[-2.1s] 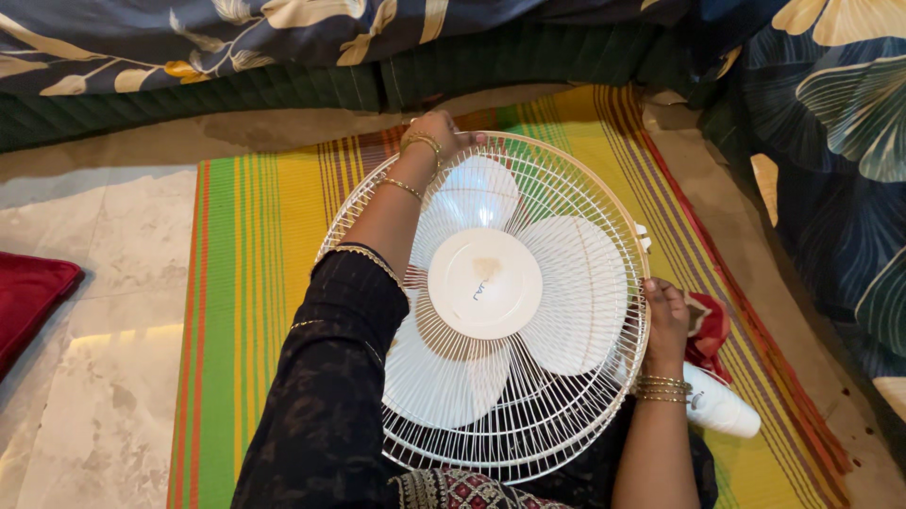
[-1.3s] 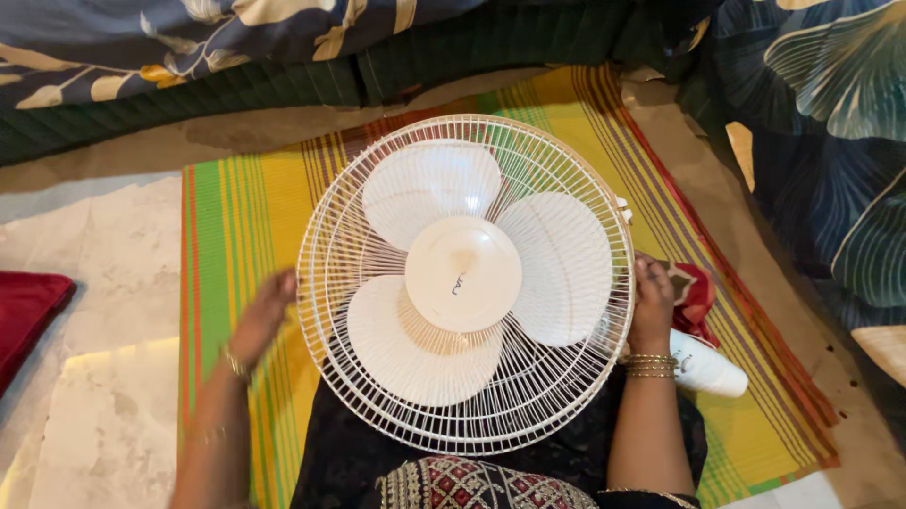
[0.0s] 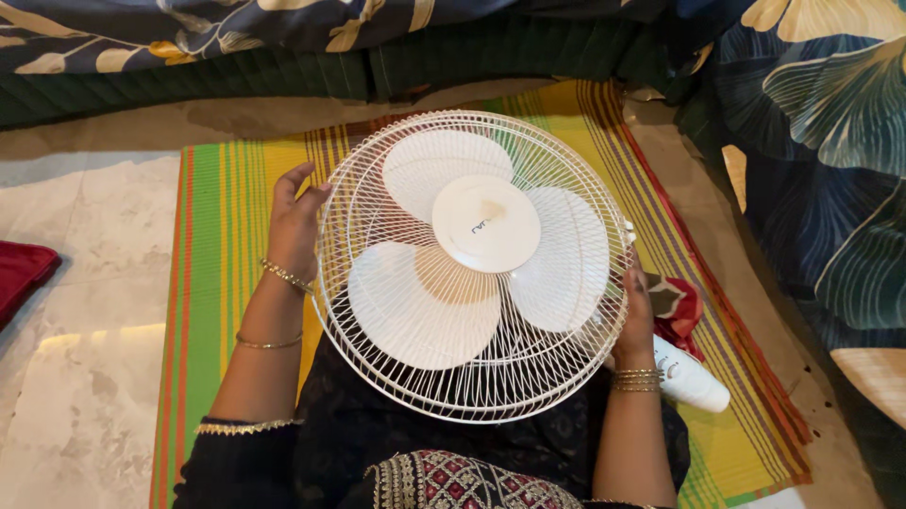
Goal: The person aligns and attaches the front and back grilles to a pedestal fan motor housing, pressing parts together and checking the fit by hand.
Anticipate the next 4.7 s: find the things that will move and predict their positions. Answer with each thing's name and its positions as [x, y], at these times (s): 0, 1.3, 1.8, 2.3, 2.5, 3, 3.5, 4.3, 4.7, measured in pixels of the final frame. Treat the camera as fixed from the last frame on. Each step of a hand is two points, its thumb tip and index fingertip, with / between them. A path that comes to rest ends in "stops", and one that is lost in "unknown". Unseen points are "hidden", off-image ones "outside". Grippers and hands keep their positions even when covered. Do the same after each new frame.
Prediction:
white fan with wire grilles: [474, 262] [526, 247] [542, 257] [534, 258] [517, 251] [514, 241] [514, 242] [504, 229] [504, 226]
left hand: [326, 188]/[311, 168] [369, 257]/[400, 246] [403, 274]/[426, 241] [425, 295]/[434, 258] [427, 301]/[432, 258] [415, 282]/[411, 245] [411, 254]/[420, 223] [400, 290]/[406, 269] [397, 297]/[405, 276]
right hand: [632, 268]/[618, 239] [657, 285]/[639, 261] [659, 297]/[651, 272] [518, 269]/[517, 214] [404, 278]/[386, 234] [412, 262]/[411, 237] [422, 244]/[441, 230] [424, 296]/[407, 288] [434, 302]/[408, 292]

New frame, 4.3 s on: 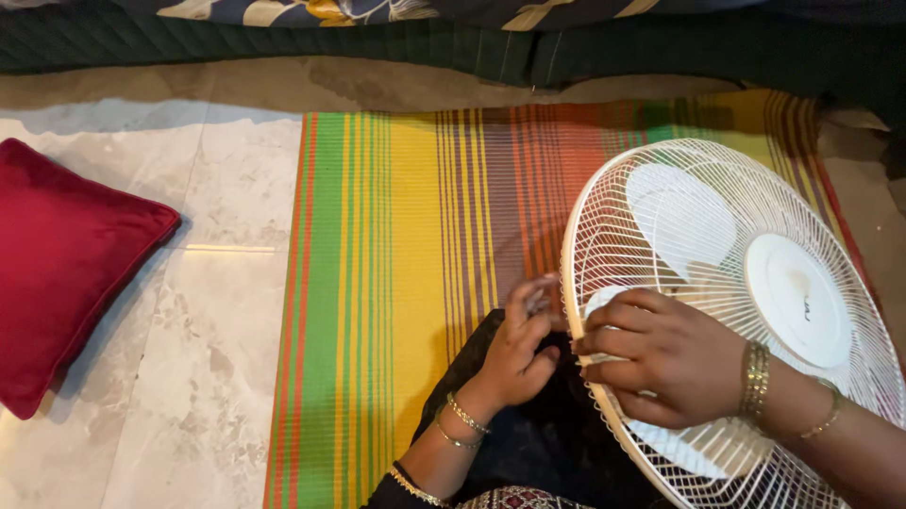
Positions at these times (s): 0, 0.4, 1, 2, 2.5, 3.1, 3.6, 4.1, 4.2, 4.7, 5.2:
white fan with wire grilles: [736, 322] [733, 317] [735, 317] [671, 303] [681, 298] [680, 279] [676, 252] [659, 268] [652, 268] [711, 271] [741, 276]
left hand: [554, 351]/[565, 328] [550, 360]/[566, 339] [551, 369]/[568, 345] [515, 347]/[515, 309] [509, 312]/[517, 281] [501, 224]/[510, 201] [619, 297]/[660, 293] [644, 335]/[671, 306] [632, 331]/[664, 306] [623, 296]/[672, 303] [660, 261]/[641, 221]
right hand: [615, 390]/[592, 374] [625, 398]/[591, 378] [634, 394]/[610, 387] [761, 369]/[776, 330] [766, 313]/[783, 285] [700, 437]/[745, 332] [668, 367]/[713, 272] [633, 397]/[620, 301] [612, 416]/[599, 303] [634, 320]/[675, 235] [752, 263]/[790, 213]

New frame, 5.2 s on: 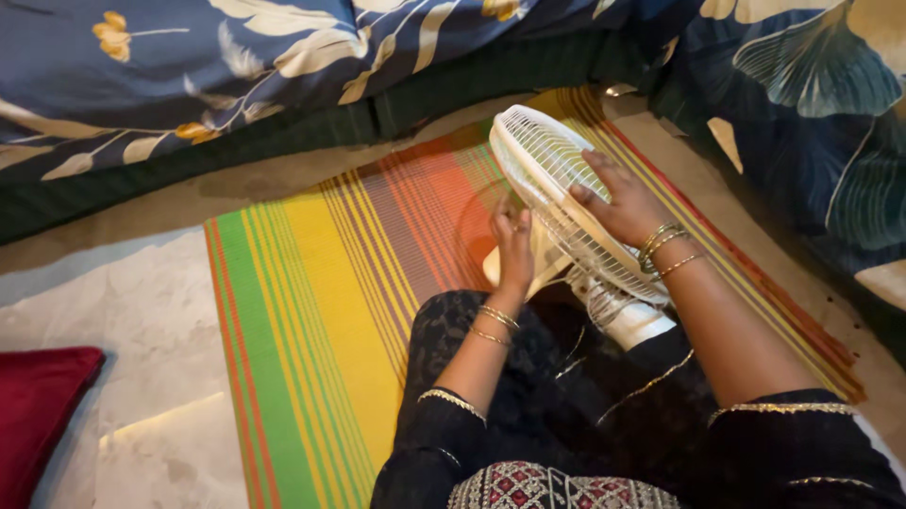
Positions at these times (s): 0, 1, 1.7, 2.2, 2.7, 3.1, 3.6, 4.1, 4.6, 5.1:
left hand: [525, 216]/[508, 195] [551, 230]/[527, 207] [591, 273]/[560, 229] [581, 261]/[573, 235] [563, 277]/[566, 243] [563, 272]/[568, 236] [559, 281]/[561, 233] [586, 290]/[582, 244] [621, 292]/[592, 248] [614, 293]/[586, 264]
right hand: [576, 192]/[589, 153] [563, 191]/[581, 154] [569, 186]/[594, 151] [571, 198]/[595, 162] [565, 205]/[592, 164] [567, 204]/[592, 158] [565, 203]/[591, 157] [593, 201]/[591, 165] [650, 191]/[628, 172] [576, 238]/[602, 186]

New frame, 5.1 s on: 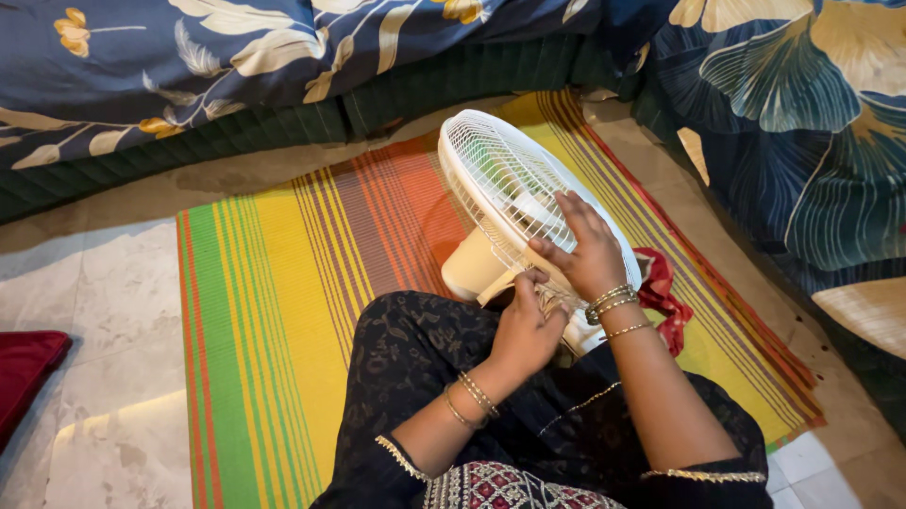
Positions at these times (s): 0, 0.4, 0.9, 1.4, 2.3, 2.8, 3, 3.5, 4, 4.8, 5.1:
white fan with wire grilles: [539, 215] [536, 211] [531, 212] [537, 217] [537, 223] [539, 216] [548, 213] [548, 217] [531, 219] [486, 250] [494, 248]
left hand: [566, 304]/[540, 274] [558, 315]/[538, 284] [559, 333]/[537, 290] [533, 312]/[501, 266] [487, 312]/[474, 266] [512, 267]/[526, 238] [526, 244]/[538, 222] [544, 159]/[538, 125] [544, 209]/[523, 185] [485, 320]/[462, 312] [407, 187]/[377, 171]
right hand: [532, 246]/[561, 194] [525, 252]/[557, 199] [500, 224]/[521, 179] [468, 193]/[488, 152] [440, 187]/[447, 152] [509, 171]/[518, 139] [548, 236]/[563, 192] [689, 272]/[670, 263] [653, 276]/[627, 258] [583, 360]/[559, 339] [576, 360]/[565, 340]

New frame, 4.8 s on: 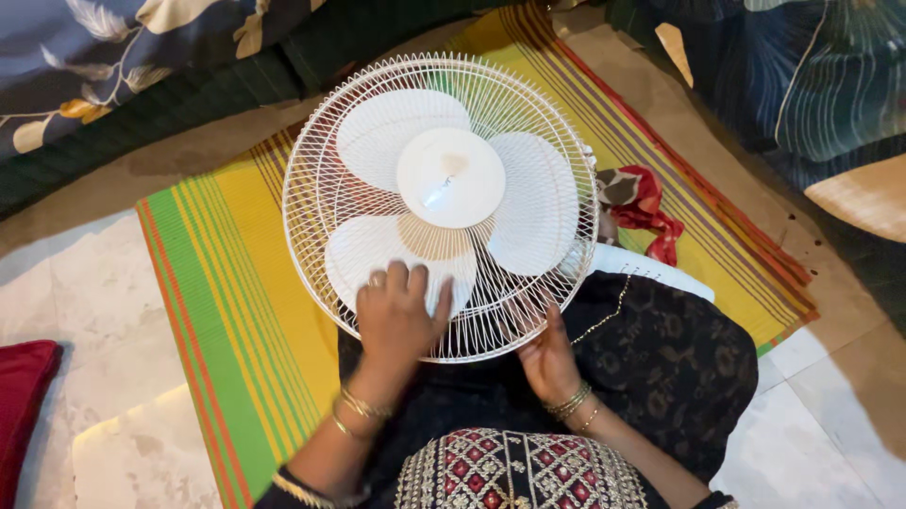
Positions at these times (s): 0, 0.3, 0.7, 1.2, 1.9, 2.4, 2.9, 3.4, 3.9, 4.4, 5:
white fan with wire grilles: [440, 206] [450, 203] [445, 206] [458, 217] [441, 257] [429, 271] [426, 274] [429, 274] [439, 273] [441, 268] [443, 275]
left hand: [444, 280]/[420, 276] [344, 152]/[310, 139] [352, 186]/[291, 190] [450, 324]/[420, 330] [511, 227]/[494, 232] [562, 155]/[538, 155] [557, 173]/[550, 178] [562, 170]/[549, 168] [369, 109]/[365, 113] [301, 190]/[287, 187] [296, 210]/[278, 215]
right hand: [558, 304]/[534, 287] [550, 305]/[541, 287] [597, 249]/[585, 244] [604, 212]/[584, 212] [591, 194]/[603, 181] [604, 193]/[584, 208] [567, 175]/[552, 173] [576, 171]/[569, 181] [564, 188]/[580, 188] [574, 186]/[594, 199] [577, 190]/[594, 204]

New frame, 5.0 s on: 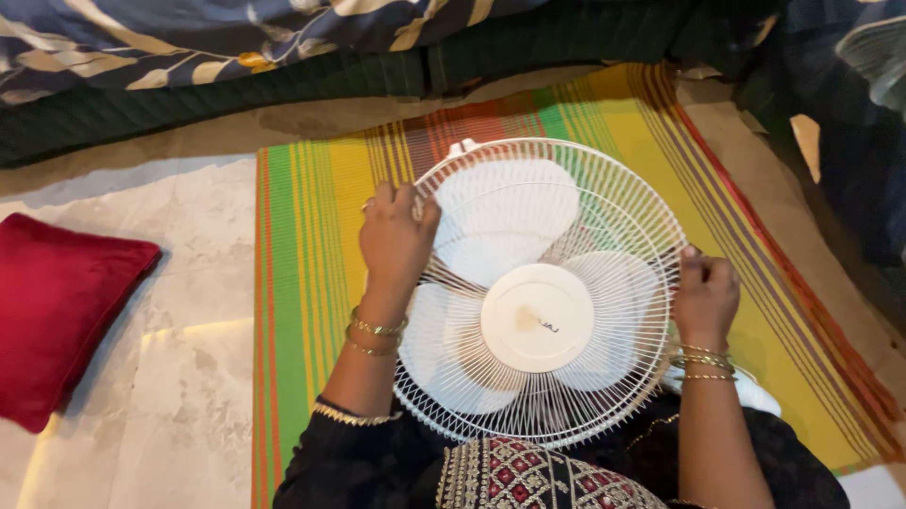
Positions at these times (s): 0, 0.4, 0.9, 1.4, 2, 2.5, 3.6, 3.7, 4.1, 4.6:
white fan with wire grilles: [538, 297] [529, 297] [519, 283] [511, 293] [507, 303] [505, 307] [502, 296] [499, 297] [494, 301] [505, 287]
left hand: [434, 201]/[414, 201] [438, 258]/[412, 216] [353, 258]/[377, 249] [413, 223]/[395, 197] [688, 255]/[657, 250] [679, 260]/[654, 259] [671, 263]/[664, 259] [668, 265]/[667, 261] [663, 272]/[657, 262] [674, 231]/[666, 226]
right hand: [686, 251]/[696, 269] [708, 268]/[689, 269] [693, 306]/[675, 290] [691, 312]/[670, 295] [683, 316]/[669, 299] [681, 283]/[665, 283] [681, 318]/[664, 308] [678, 329]/[667, 311] [673, 327]/[649, 309] [689, 333]/[679, 319]

